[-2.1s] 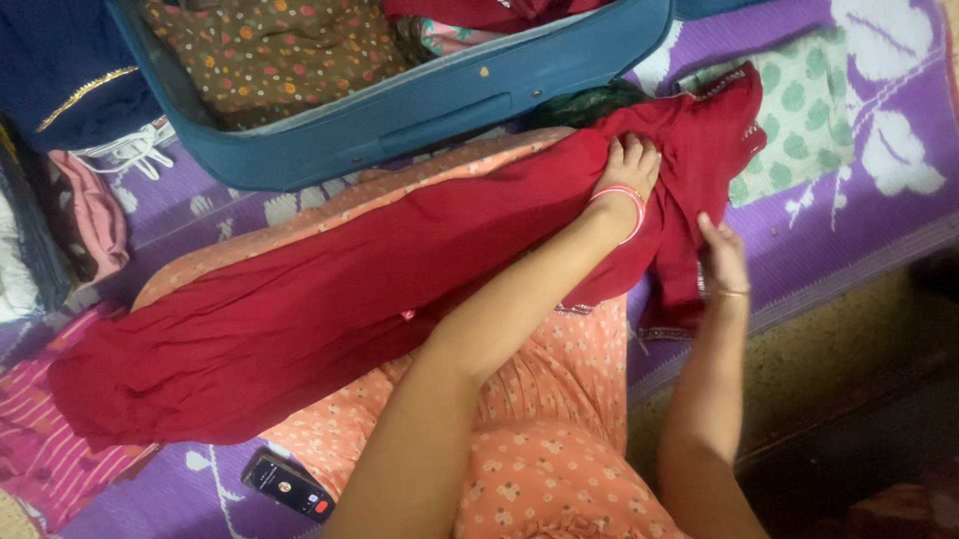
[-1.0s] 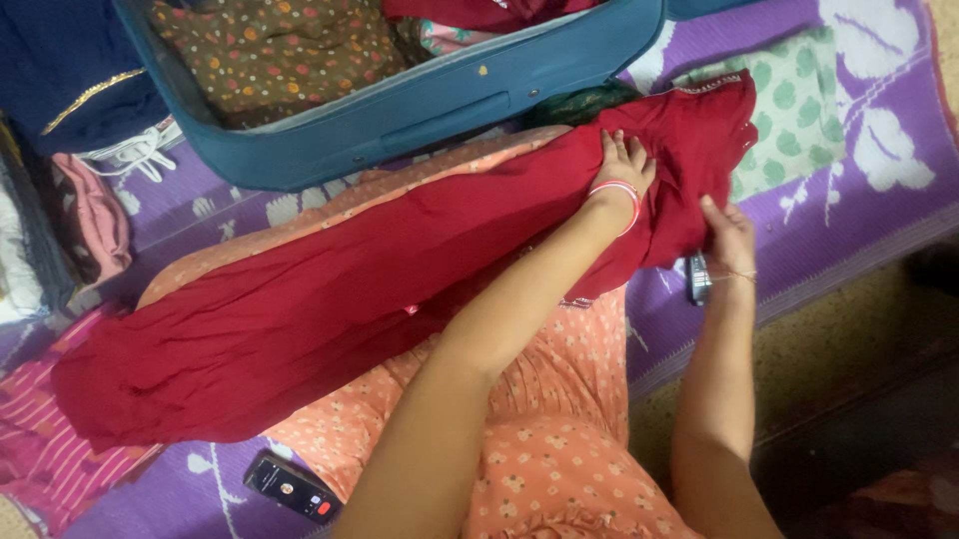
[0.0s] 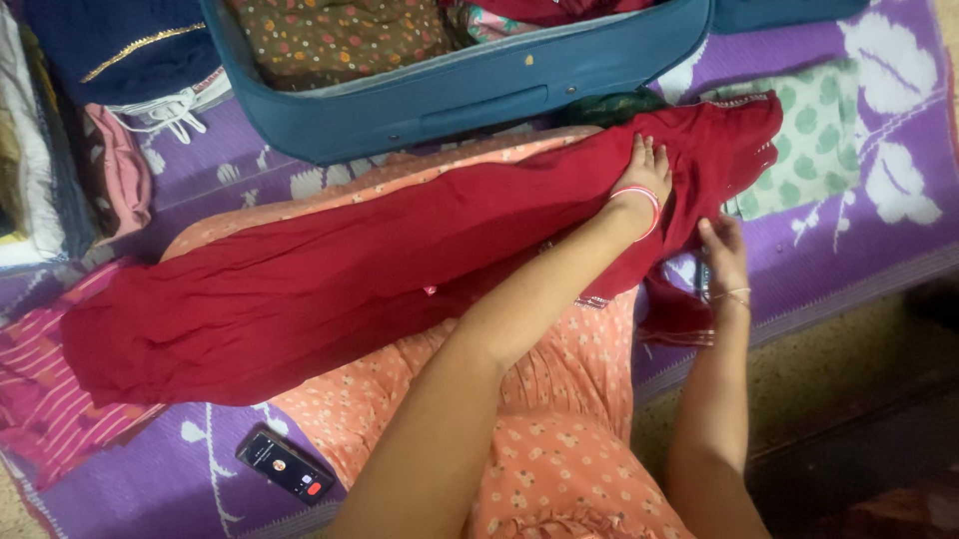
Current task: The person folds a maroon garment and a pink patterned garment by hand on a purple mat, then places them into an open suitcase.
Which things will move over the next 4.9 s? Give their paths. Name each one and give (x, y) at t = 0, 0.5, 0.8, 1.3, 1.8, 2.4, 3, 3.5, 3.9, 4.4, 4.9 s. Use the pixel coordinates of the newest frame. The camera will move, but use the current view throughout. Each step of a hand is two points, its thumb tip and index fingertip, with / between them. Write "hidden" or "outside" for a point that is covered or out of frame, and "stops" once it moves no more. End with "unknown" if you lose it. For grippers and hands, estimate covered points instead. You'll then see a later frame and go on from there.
maroon embroidered garment: (427, 247) (425, 239) (419, 248) (421, 255) (409, 259) (415, 261) (412, 261) (415, 254) (392, 254) (378, 252) (289, 302)
left hand: (652, 196)/(667, 162) (655, 187)/(672, 158) (616, 185)/(626, 166) (599, 218)/(594, 188) (580, 302)/(568, 226) (492, 213)/(504, 224) (508, 241)/(476, 195) (478, 307)/(490, 318) (382, 335)/(400, 324) (80, 370)/(86, 310) outside
right hand: (702, 224)/(709, 215) (739, 264)/(748, 234) (692, 182)/(721, 125) (670, 138)/(682, 98) (601, 205)/(626, 159) (593, 199)/(628, 144) (731, 124)/(768, 109) (728, 156)/(756, 127) (493, 224)/(493, 178) (485, 221)/(486, 176) (398, 258)/(392, 210)

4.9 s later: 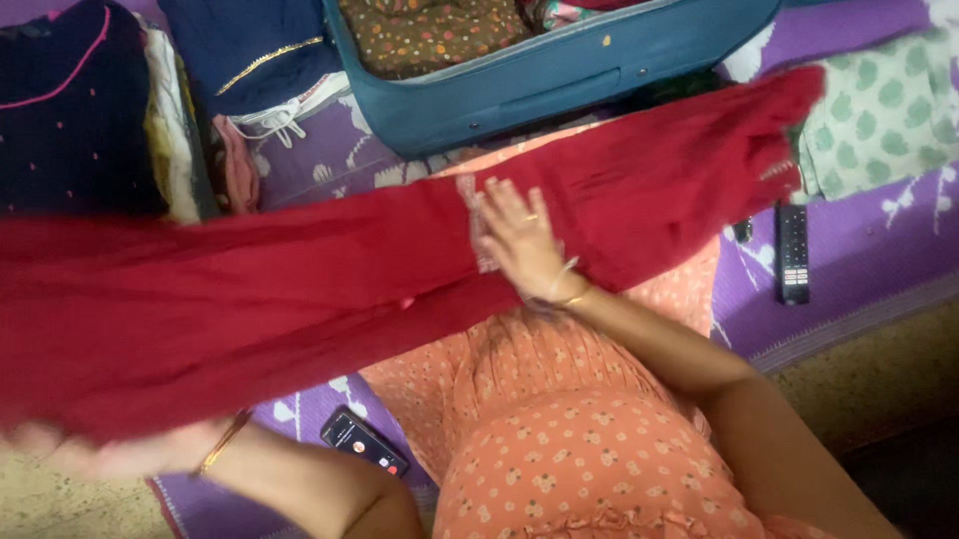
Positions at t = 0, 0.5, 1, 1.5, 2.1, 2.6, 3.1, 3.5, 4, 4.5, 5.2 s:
maroon embroidered garment: (397, 269) (440, 263) (569, 209) (588, 200) (586, 199) (557, 197) (543, 200) (547, 201) (548, 203) (556, 197) (532, 208)
left hand: (63, 422)/(4, 385) (538, 310)/(526, 264) (668, 295)/(649, 251) (544, 237)/(518, 191) (431, 245)/(385, 212) (393, 217)/(374, 220) (382, 257)/(362, 243) (420, 267)/(382, 216) (416, 328)/(412, 261) (375, 224)/(359, 219) (348, 216)/(360, 218)
right hand: (484, 242)/(480, 197) (615, 176)/(553, 147) (694, 163)/(637, 143) (711, 133)/(675, 114) (761, 102)/(761, 82) (630, 151)/(635, 98) (576, 166)/(583, 110) (568, 172)/(580, 113) (551, 198)/(564, 140) (513, 314)/(488, 245) (420, 341)/(375, 331)

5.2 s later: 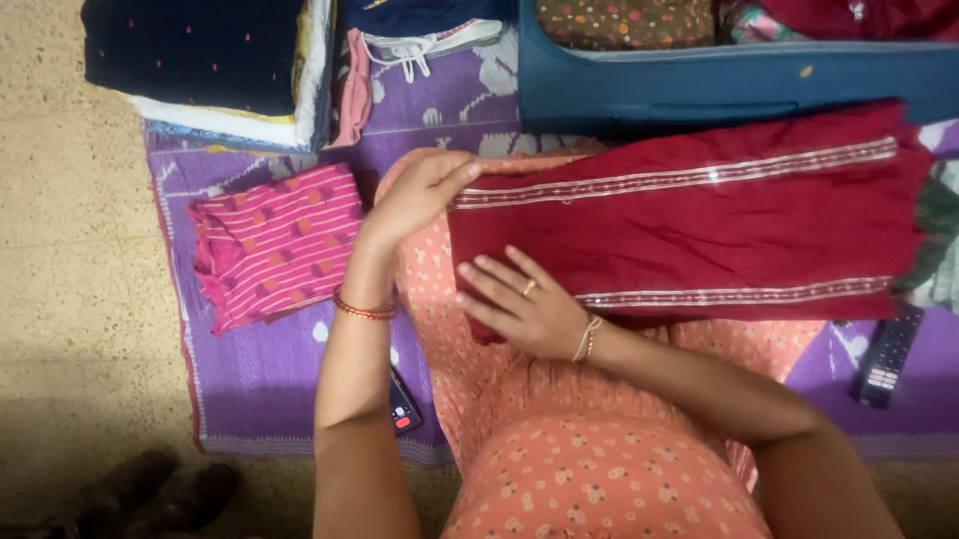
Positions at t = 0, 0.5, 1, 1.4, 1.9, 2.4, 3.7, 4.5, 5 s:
maroon embroidered garment: (674, 232) (660, 232) (667, 240) (669, 240) (663, 239) (672, 249) (671, 257) (638, 260) (820, 239)
left hand: (479, 166)/(486, 171) (469, 192)/(452, 185) (552, 248)/(541, 205) (505, 246)/(474, 196) (462, 225)/(421, 198) (483, 220)/(465, 203) (486, 219)/(458, 207) (468, 264)/(451, 220) (912, 340)/(928, 228)
right hand: (496, 315)/(461, 291) (470, 329)/(438, 307) (666, 212)/(673, 182) (764, 200)/(815, 157) (718, 183)/(722, 160) (817, 211)/(825, 192) (934, 173)/(947, 176) (628, 259)/(653, 207) (944, 293)/(893, 242)

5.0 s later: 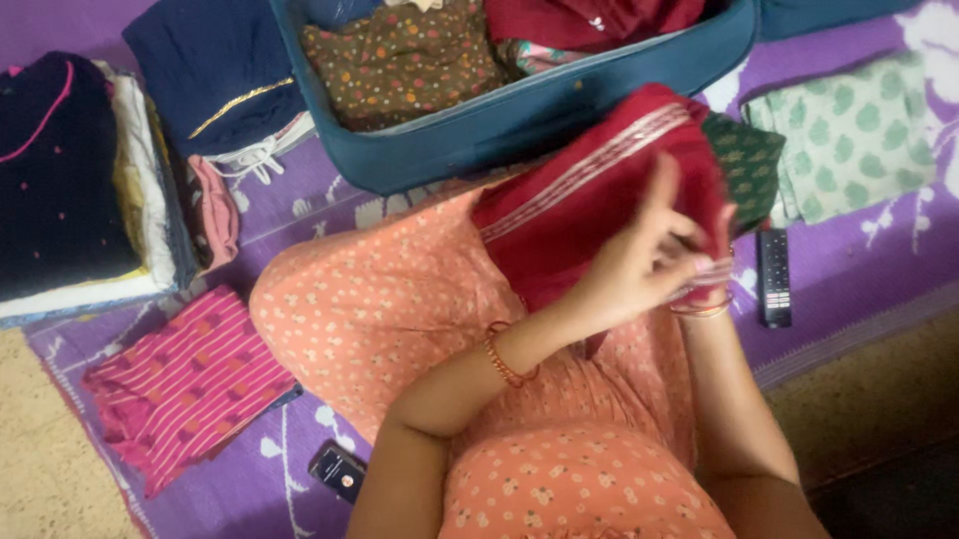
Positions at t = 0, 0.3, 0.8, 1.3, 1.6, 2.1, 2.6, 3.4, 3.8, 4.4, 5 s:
maroon embroidered garment: (607, 202) (627, 210) (610, 207) (605, 215) (627, 211) (614, 223) (630, 219) (616, 220) (609, 218) (610, 217) (617, 211)
left hand: (687, 265)/(657, 170) (620, 277)/(606, 211) (662, 277)/(665, 196) (524, 254)/(515, 233) (604, 292)/(581, 242) (558, 275)/(531, 225) (522, 259)/(510, 235) (549, 261)/(535, 230) (586, 290)/(555, 269) (545, 246)/(543, 234) (599, 282)/(632, 227)
right hand: (717, 209)/(678, 177) (788, 197)/(738, 160) (680, 207)/(678, 171) (615, 201)/(638, 151) (621, 225)/(612, 186) (590, 215)/(556, 199) (692, 199)/(670, 179) (599, 275)/(577, 221) (665, 226)/(652, 219) (597, 302)/(574, 242) (630, 298)/(616, 253)

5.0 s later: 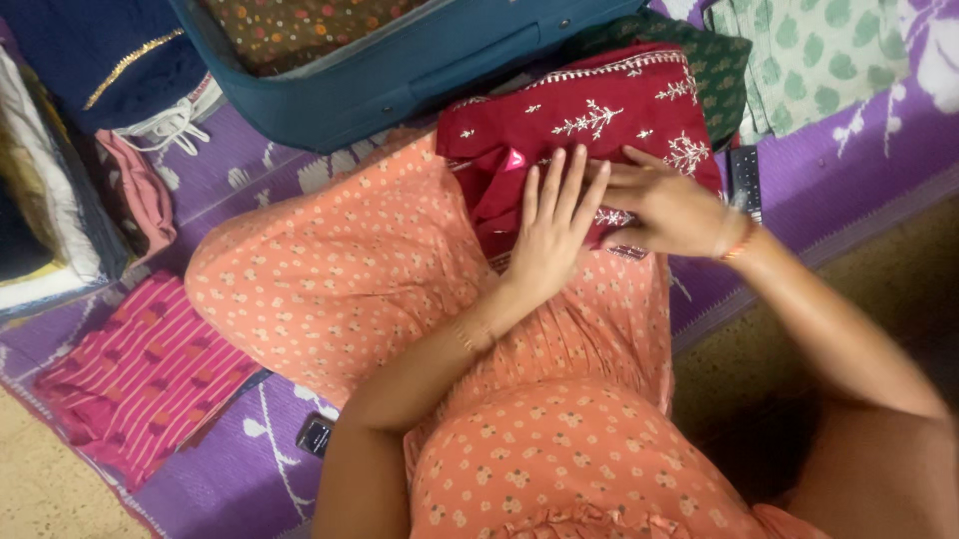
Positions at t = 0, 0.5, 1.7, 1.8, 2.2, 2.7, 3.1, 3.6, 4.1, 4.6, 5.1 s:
maroon embroidered garment: (584, 150) (589, 156) (590, 155) (589, 154) (581, 152) (581, 149) (580, 164) (575, 158) (575, 160) (570, 165) (568, 172)
left hand: (572, 231)/(600, 167) (578, 188)/(602, 149) (583, 174)/(596, 152) (578, 174)/(594, 151) (579, 174)/(596, 150) (588, 189)/(595, 147) (578, 245)/(613, 197) (520, 157)/(487, 109) (491, 124)/(463, 125) (592, 198)/(555, 123) (564, 221)/(520, 138)
right hand: (605, 245)/(586, 197) (644, 246)/(633, 240) (648, 266)/(617, 223) (657, 241)/(633, 225) (615, 219)/(626, 221) (612, 231)/(616, 217) (631, 226)/(615, 221) (604, 215)/(599, 175) (547, 222)/(552, 133) (577, 188)/(558, 135) (655, 91)/(656, 58)

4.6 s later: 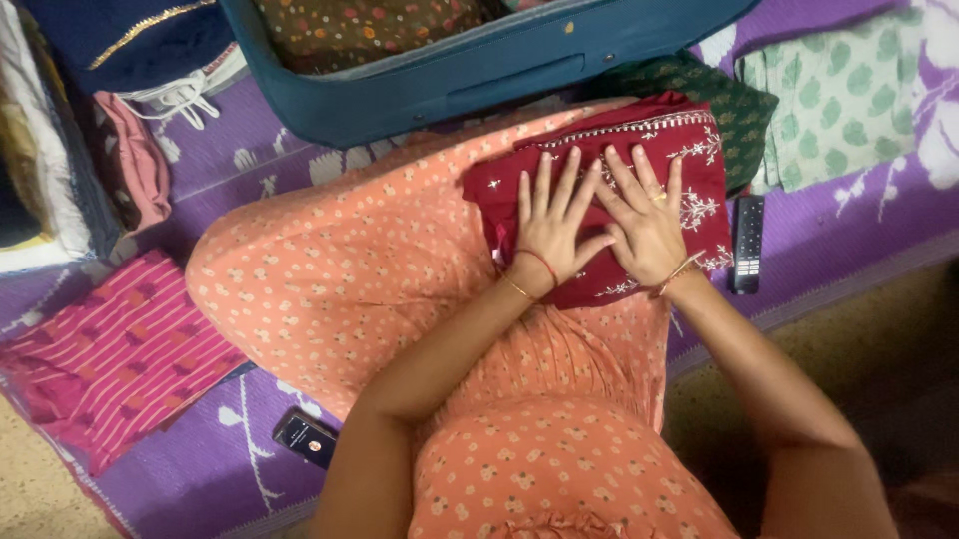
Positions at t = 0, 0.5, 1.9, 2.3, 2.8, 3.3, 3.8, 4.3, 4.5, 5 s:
maroon embroidered garment: (602, 202) (596, 207) (608, 212) (578, 207) (394, 252) (70, 370) (136, 350) (132, 386) (125, 378) (125, 378)
left hand: (621, 237)/(596, 160) (586, 254)/(555, 167) (517, 218)/(510, 211) (549, 305)/(499, 209) (370, 292)/(378, 260) (98, 461)/(88, 412) (129, 432)/(120, 404) (188, 317)/(123, 315) (205, 289)/(148, 276) (148, 293)/(121, 279)
right hand: (606, 225)/(594, 171) (693, 141)/(695, 107) (554, 279)/(519, 218) (575, 237)/(562, 188) (457, 305)/(444, 295) (452, 241)/(440, 221) (458, 222)/(449, 201) (461, 214)/(453, 191) (464, 208)/(456, 189) outside

